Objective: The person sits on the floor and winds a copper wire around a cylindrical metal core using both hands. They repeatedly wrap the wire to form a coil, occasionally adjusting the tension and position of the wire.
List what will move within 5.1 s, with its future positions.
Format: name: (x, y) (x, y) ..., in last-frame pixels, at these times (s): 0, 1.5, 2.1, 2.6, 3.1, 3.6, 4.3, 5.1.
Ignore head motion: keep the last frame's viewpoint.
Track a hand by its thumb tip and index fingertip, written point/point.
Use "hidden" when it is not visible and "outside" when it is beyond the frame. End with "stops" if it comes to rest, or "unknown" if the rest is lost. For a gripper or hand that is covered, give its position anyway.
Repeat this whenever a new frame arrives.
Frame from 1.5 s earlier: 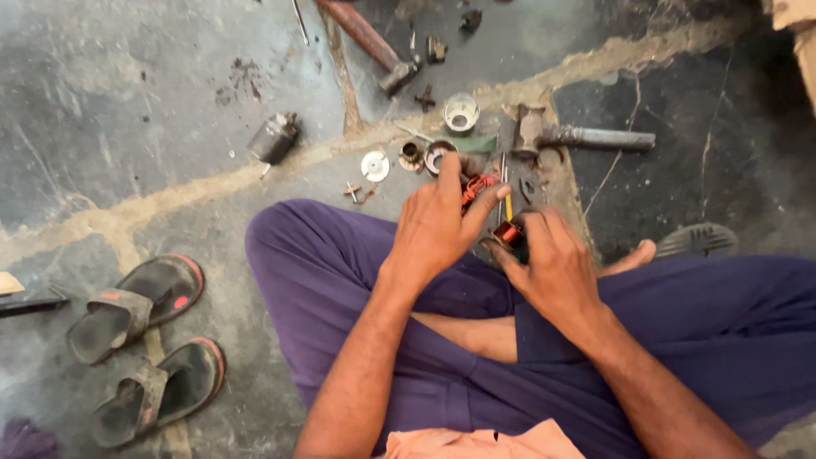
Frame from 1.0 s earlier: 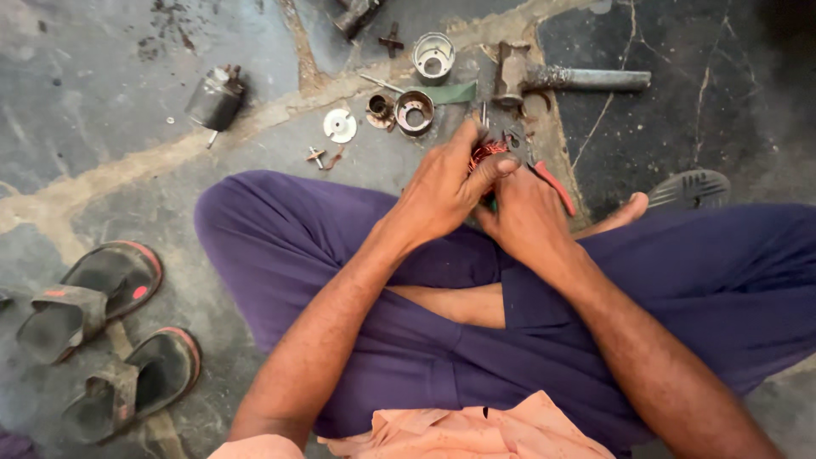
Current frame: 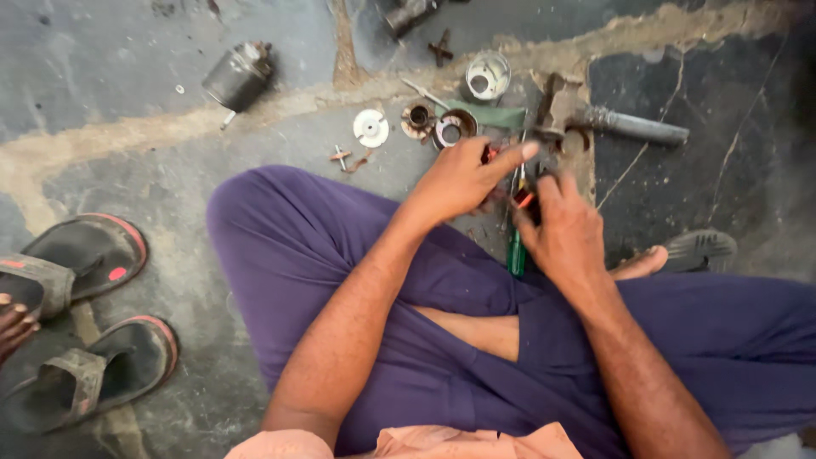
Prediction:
bundle of coiled copper wire: (491, 154) (491, 170) (483, 195) (483, 171) (452, 135) (451, 141) (482, 166) (501, 184)
small bobbin with copper winding: (525, 200) (591, 192) (533, 231) (515, 234) (482, 245) (511, 247) (521, 232) (541, 217)
left hand: (526, 147)/(499, 173) (501, 156)/(507, 150) (522, 212)/(489, 190) (520, 168)/(478, 171) (469, 135)/(444, 131) (490, 137)/(458, 145) (516, 179)/(474, 161) (531, 202)/(503, 160)
right hand: (514, 212)/(534, 193) (572, 203)/(591, 177) (521, 238)/(539, 217) (501, 247)/(522, 223) (473, 261)/(486, 240) (489, 267)/(517, 243) (500, 235)/(521, 223) (521, 218)/(536, 207)

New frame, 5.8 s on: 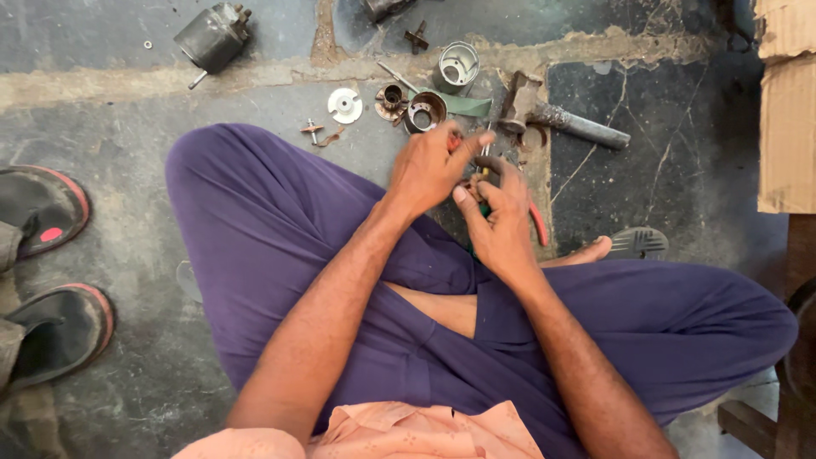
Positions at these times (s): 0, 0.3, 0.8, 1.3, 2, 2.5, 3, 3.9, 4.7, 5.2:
bundle of coiled copper wire: (454, 142) (444, 134) (438, 127) (447, 151) (456, 145) (459, 143) (449, 125) (433, 133) (453, 137) (462, 149)
small bobbin with copper winding: (477, 189) (460, 194) (481, 205) (493, 191) (489, 187) (472, 192) (447, 219) (474, 209) hidden hidden
left hand: (487, 143)/(458, 155) (474, 124)/(449, 145) (461, 114)/(446, 133) (483, 171)/(463, 150) (482, 160)/(466, 157) (477, 148)/(465, 136) (469, 141)/(457, 130) (469, 147)/(446, 137) (483, 139)/(472, 127) unknown
right hand: (459, 195)/(471, 192) (448, 212)/(457, 206) (460, 213)/(474, 204) (476, 198)/(479, 189) (476, 190)/(473, 196) (457, 202)/(462, 196) (441, 241)/(448, 229) (462, 236)/(472, 207) unknown

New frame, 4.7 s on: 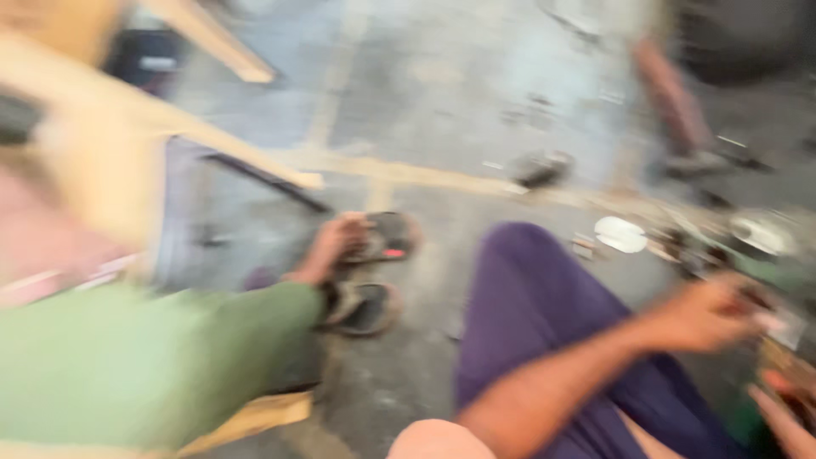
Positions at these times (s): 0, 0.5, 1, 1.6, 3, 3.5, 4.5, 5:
bundle of coiled copper wire: (750, 303) (757, 316) (766, 330) (731, 341) (734, 319) (739, 324) (738, 327) (743, 333)
small bobbin with copper winding: hidden hidden hidden (727, 372) (740, 380) (770, 382) stops
left hand: (792, 317)/(781, 303) (92, 182)/(68, 183) (675, 296)/(660, 276) (749, 367)/(753, 348) (746, 296)/(726, 305) (757, 338)/(746, 311) (763, 365)/(739, 316) (776, 364)/(771, 331)

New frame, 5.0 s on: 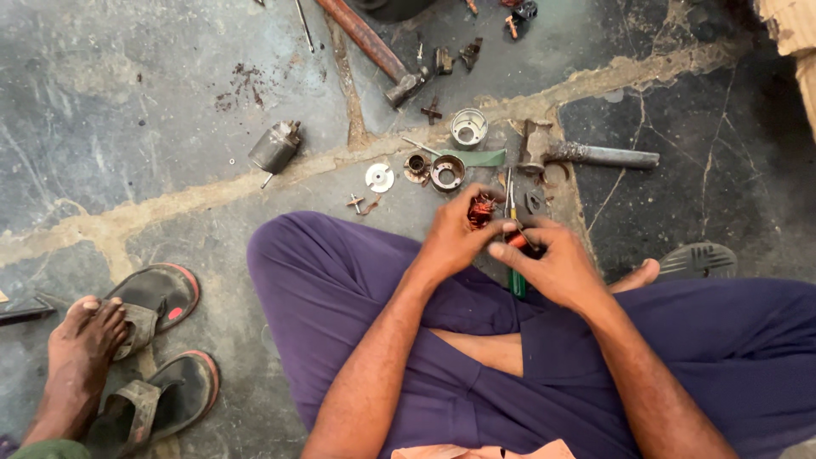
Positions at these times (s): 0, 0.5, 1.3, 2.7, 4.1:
bundle of coiled copper wire: (481, 209) (486, 198) (495, 217) (497, 216) (490, 229)
small bobbin with copper winding: (516, 238) (512, 236) (525, 242) (533, 231) (527, 236)
left hand: (509, 222)/(496, 196) (490, 209)/(494, 190) (515, 237)/(504, 214) (497, 218)/(518, 198) (492, 240)/(492, 212)
right hand: (497, 255)/(513, 245) (506, 258)/(514, 235) (516, 257)/(528, 238) (520, 242)/(532, 231) (530, 253)/(524, 236)

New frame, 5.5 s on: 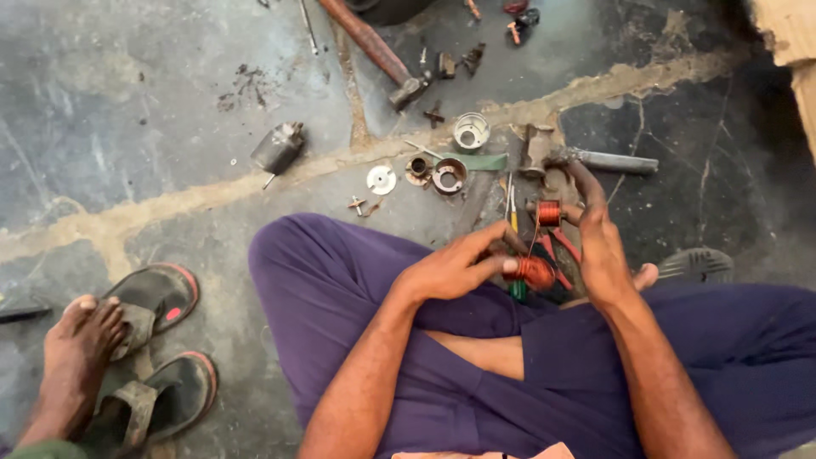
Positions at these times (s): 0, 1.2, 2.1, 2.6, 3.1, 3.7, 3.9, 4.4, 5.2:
bundle of coiled copper wire: (532, 272) (486, 217) (505, 234) (486, 206) (488, 214) (513, 256) (491, 210) (483, 206) (525, 259)
small bobbin with copper winding: (548, 213) (516, 241) (522, 251) (503, 258) (501, 254) (548, 209) (502, 254) (501, 261) (528, 237)
left hand: (507, 266)/(511, 249) (471, 226)/(474, 206) (488, 236)/(495, 218) (474, 217)/(478, 197) (481, 227)/(483, 210) (494, 253)/(502, 240) (476, 218)/(479, 199) (473, 217)/(479, 198) (493, 248)/(505, 231)
right hand: (576, 216)/(569, 177) (539, 238)/(540, 188) (552, 246)/(550, 189) (544, 254)/(536, 198) (544, 257)/(539, 196) (583, 224)/(585, 169) (526, 257)/(526, 215) (535, 255)/(519, 240) (553, 244)/(521, 228)

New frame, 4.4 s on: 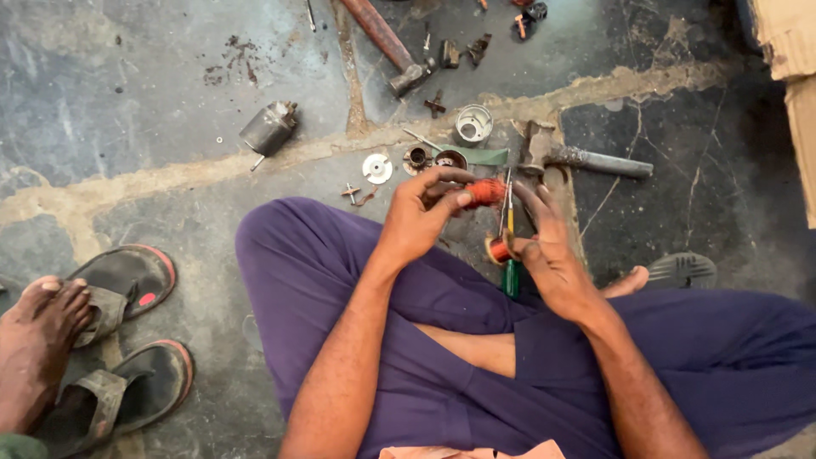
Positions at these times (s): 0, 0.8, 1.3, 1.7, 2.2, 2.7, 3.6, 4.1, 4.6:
bundle of coiled copper wire: (483, 193) (525, 250) (486, 190) (512, 210) (490, 210) (537, 259) outside outside (467, 261)
small bobbin with copper winding: (498, 250) (527, 227) (494, 256) (520, 240) (500, 249) (544, 275) (620, 371) outside (535, 269)
left hand: (472, 204)/(480, 184) (493, 237)/(506, 219) (470, 196)/(474, 178) (491, 218)/(500, 197) (472, 221)/(479, 198) (512, 272)/(525, 247) outside/(629, 449) (634, 456)/(701, 396) (450, 295)/(478, 221)
right hand: (536, 246)/(517, 229) (555, 235)/(519, 218) (537, 250)/(508, 225) (540, 246)/(534, 200) (517, 248)/(522, 207) (579, 286)/(575, 231) outside/(672, 352) outside (609, 363)/(698, 325)

